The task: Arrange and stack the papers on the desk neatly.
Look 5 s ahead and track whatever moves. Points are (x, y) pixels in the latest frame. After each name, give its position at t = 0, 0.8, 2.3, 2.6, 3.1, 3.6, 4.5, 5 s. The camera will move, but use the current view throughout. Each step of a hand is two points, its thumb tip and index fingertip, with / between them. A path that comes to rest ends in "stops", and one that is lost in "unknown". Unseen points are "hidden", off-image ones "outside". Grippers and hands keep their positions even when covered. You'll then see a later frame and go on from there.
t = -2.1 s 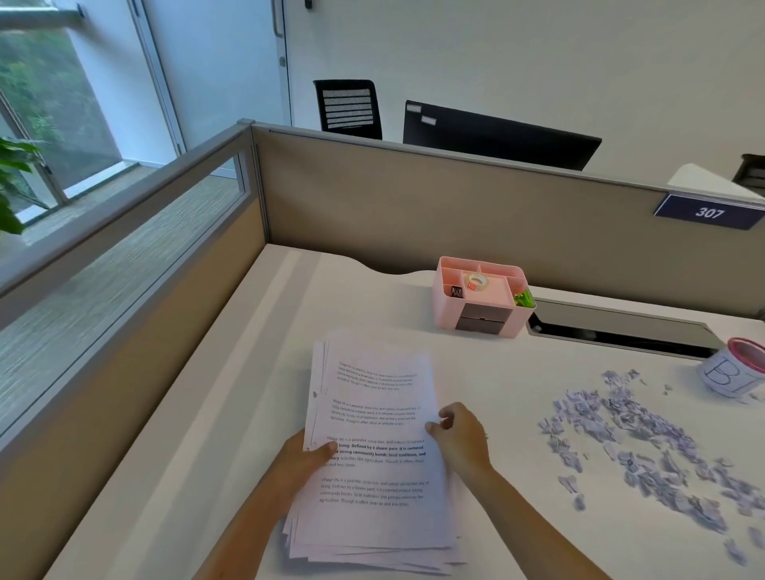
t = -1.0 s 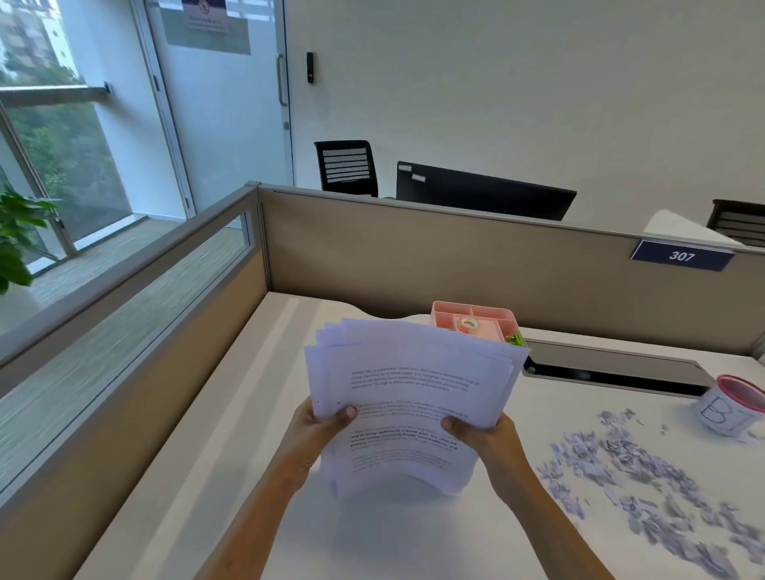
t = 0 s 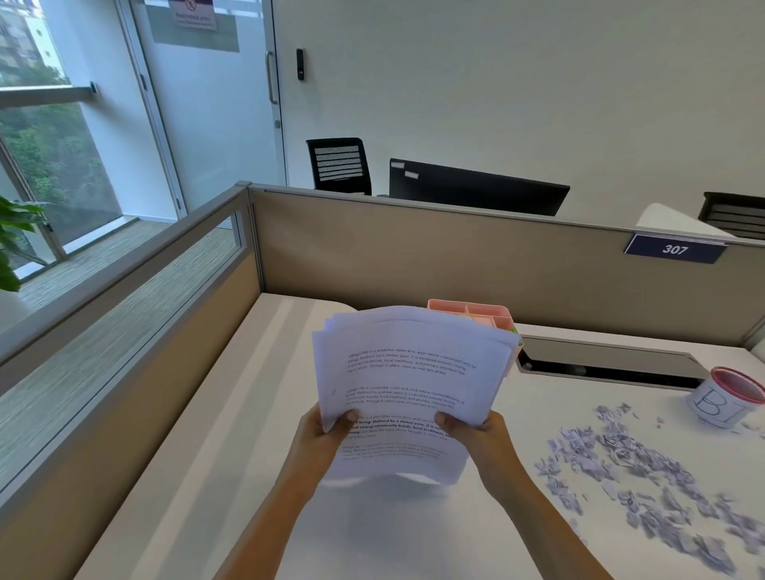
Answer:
stack of printed white papers: (404, 395) (409, 410) (421, 412) (419, 397) (421, 404) (411, 413) (401, 412) (400, 415)
left hand: (359, 411)/(358, 399) (378, 415)/(373, 399) (385, 414)/(385, 401) (386, 408)/(381, 388) (370, 380)/(318, 333) (367, 382)/(362, 385) (348, 409)/(344, 402) (346, 414)/(344, 405)
right hand: (434, 420)/(438, 402) (433, 429)/(435, 402) (445, 435)/(447, 409) (439, 425)/(445, 400) (452, 423)/(455, 413) (460, 397)/(471, 393) (450, 424)/(460, 408) (447, 438)/(451, 420)

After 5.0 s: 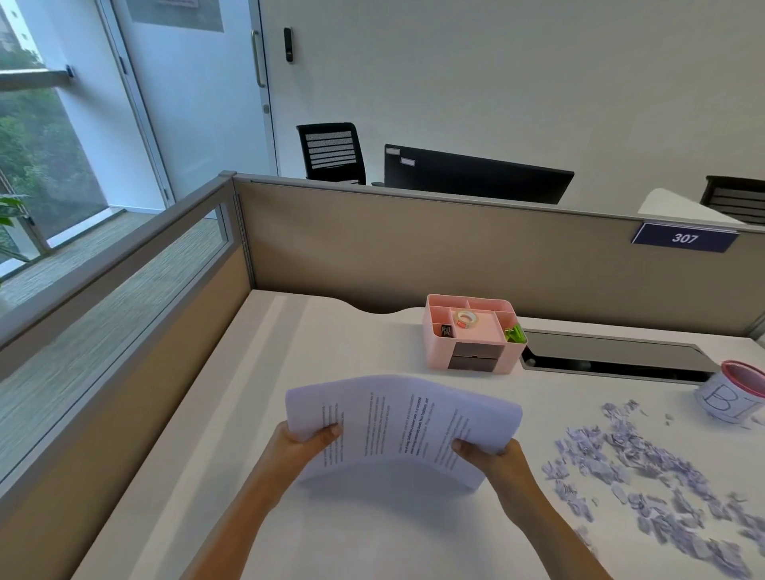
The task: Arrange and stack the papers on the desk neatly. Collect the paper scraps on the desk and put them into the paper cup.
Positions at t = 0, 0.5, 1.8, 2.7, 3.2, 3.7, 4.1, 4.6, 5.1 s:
stack of printed white papers: (400, 425) (401, 419) (401, 422) (401, 418) (363, 419) (363, 412) (364, 389) (368, 354) (370, 357)
left hand: (343, 425)/(340, 414) (343, 425)/(340, 411) (373, 440)/(373, 427) (361, 456)/(363, 449) (337, 449)/(328, 438) (328, 471)/(293, 437) (333, 450)/(316, 420) (338, 402)/(322, 379) (325, 427)/(300, 402)
right hand: (452, 448)/(455, 427) (456, 437)/(461, 415) (440, 438)/(436, 423) (417, 463)/(418, 443) (397, 472)/(403, 465) (414, 476)/(425, 452) (415, 450)/(419, 428) (412, 406)/(420, 390) (437, 443)/(435, 430)

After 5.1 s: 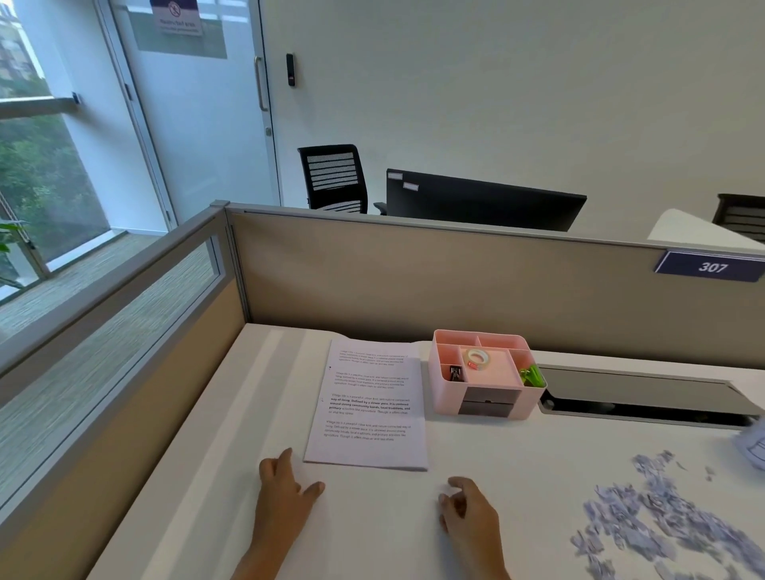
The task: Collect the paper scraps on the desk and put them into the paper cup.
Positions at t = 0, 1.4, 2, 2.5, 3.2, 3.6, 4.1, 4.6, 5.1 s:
pile of white paper scraps: (663, 517) (685, 550) (646, 562) (659, 562) outside outside outside (690, 577) (686, 573)
left hand: (320, 491)/(293, 458) outside/(552, 574) outside/(554, 564) (637, 479)/(599, 451) (721, 545)/(700, 514) outside/(662, 563) outside outside outside/(649, 576)
right hand: (448, 508)/(447, 492) outside/(567, 535) (646, 498)/(622, 467) (726, 506)/(708, 472) (732, 542)/(699, 523) outside outside outside/(763, 571) outside/(764, 570)

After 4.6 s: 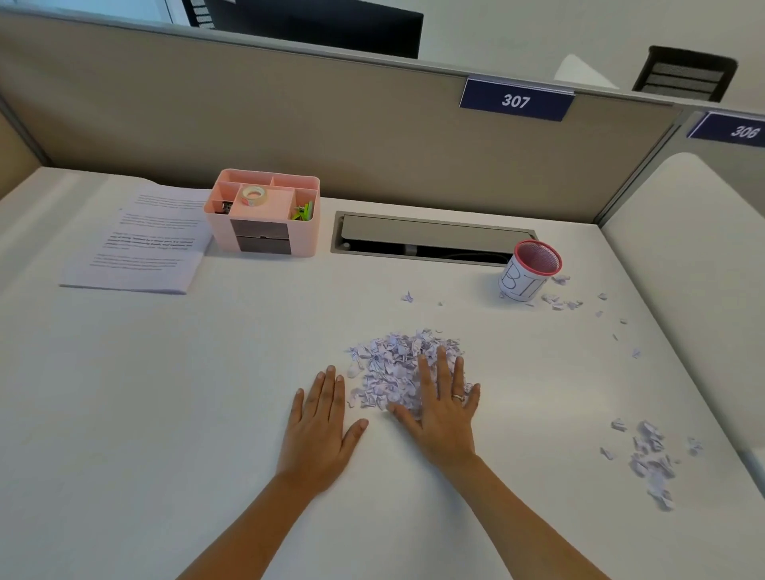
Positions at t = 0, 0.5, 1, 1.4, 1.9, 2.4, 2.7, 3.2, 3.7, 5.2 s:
pile of white paper scraps: (400, 368) (399, 366) (417, 370) (417, 370) (417, 370) (426, 376) (435, 381) (435, 382) (441, 380) (459, 362)
left hand: (361, 419)/(334, 384) (371, 400)/(348, 363) (417, 399)/(393, 368) (434, 407)/(407, 371) (443, 425)/(409, 391) (440, 437)/(410, 388) (410, 373)/(364, 338) (420, 324)/(390, 303) (427, 335)/(403, 311) (433, 336)/(402, 307)
right hand: (394, 401)/(428, 355) (399, 400)/(430, 354) (556, 403)/(578, 375) (664, 446)/(677, 422) (535, 411)/(542, 376) (474, 351)/(481, 332) (531, 361)/(543, 345) (505, 326)/(509, 309) (509, 329)/(507, 327) (545, 327)/(537, 308)

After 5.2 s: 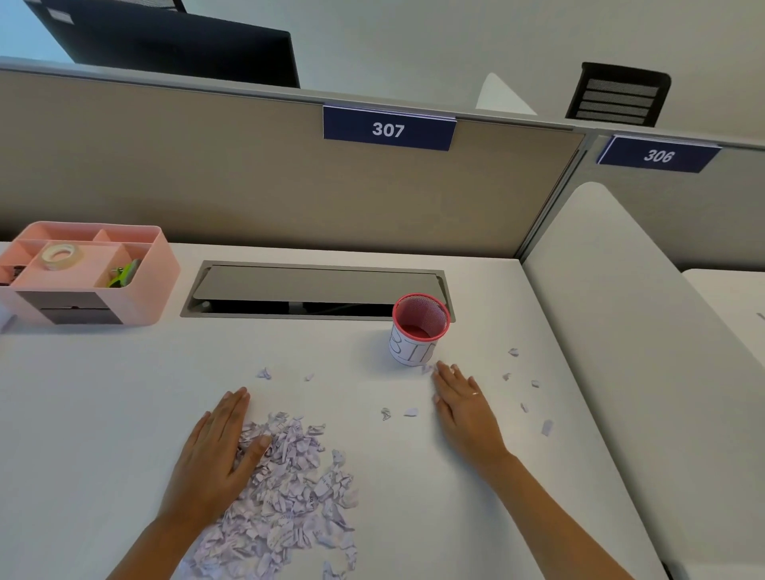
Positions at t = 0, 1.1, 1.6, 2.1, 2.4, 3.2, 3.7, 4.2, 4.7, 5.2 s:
left hand: (264, 439)/(244, 392) (262, 439)/(243, 394) (262, 440)/(245, 393) (263, 439)/(245, 392) (267, 389)/(262, 374) (375, 364)/(359, 355) (377, 365)/(361, 347) stops
right hand: (437, 399)/(431, 373) (417, 420)/(426, 390) (408, 394)/(425, 376) (374, 436)/(374, 405) (461, 379)/(456, 369) (446, 307)/(444, 309) (449, 311)/(445, 314) (441, 310)/(444, 313) (445, 312)/(447, 317) (462, 369)/(459, 375)

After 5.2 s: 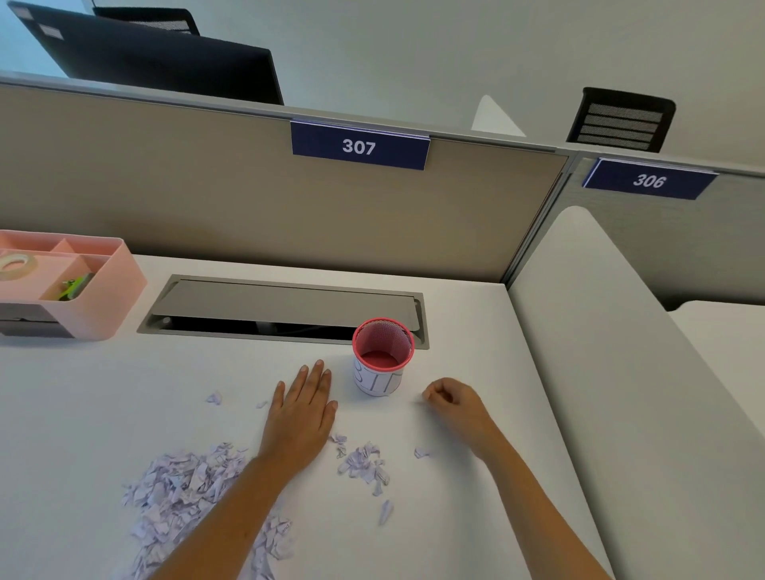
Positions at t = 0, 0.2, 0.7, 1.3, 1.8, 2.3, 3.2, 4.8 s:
pile of white paper scraps: (191, 502) (191, 502) (183, 559) (193, 543) (169, 554) outside (122, 563) (375, 345)
left hand: (331, 397)/(324, 368) (320, 404)/(316, 369) (119, 503)/(121, 471) (198, 406)/(205, 386) (209, 437)/(244, 438) outside/(105, 511) outside (369, 341)/(377, 336)
right hand: (429, 402)/(423, 409) (430, 454)/(415, 450) (289, 516)/(321, 445) (246, 462)/(294, 403) (236, 446)/(220, 450) outside/(265, 524) outside (388, 320)/(387, 317)

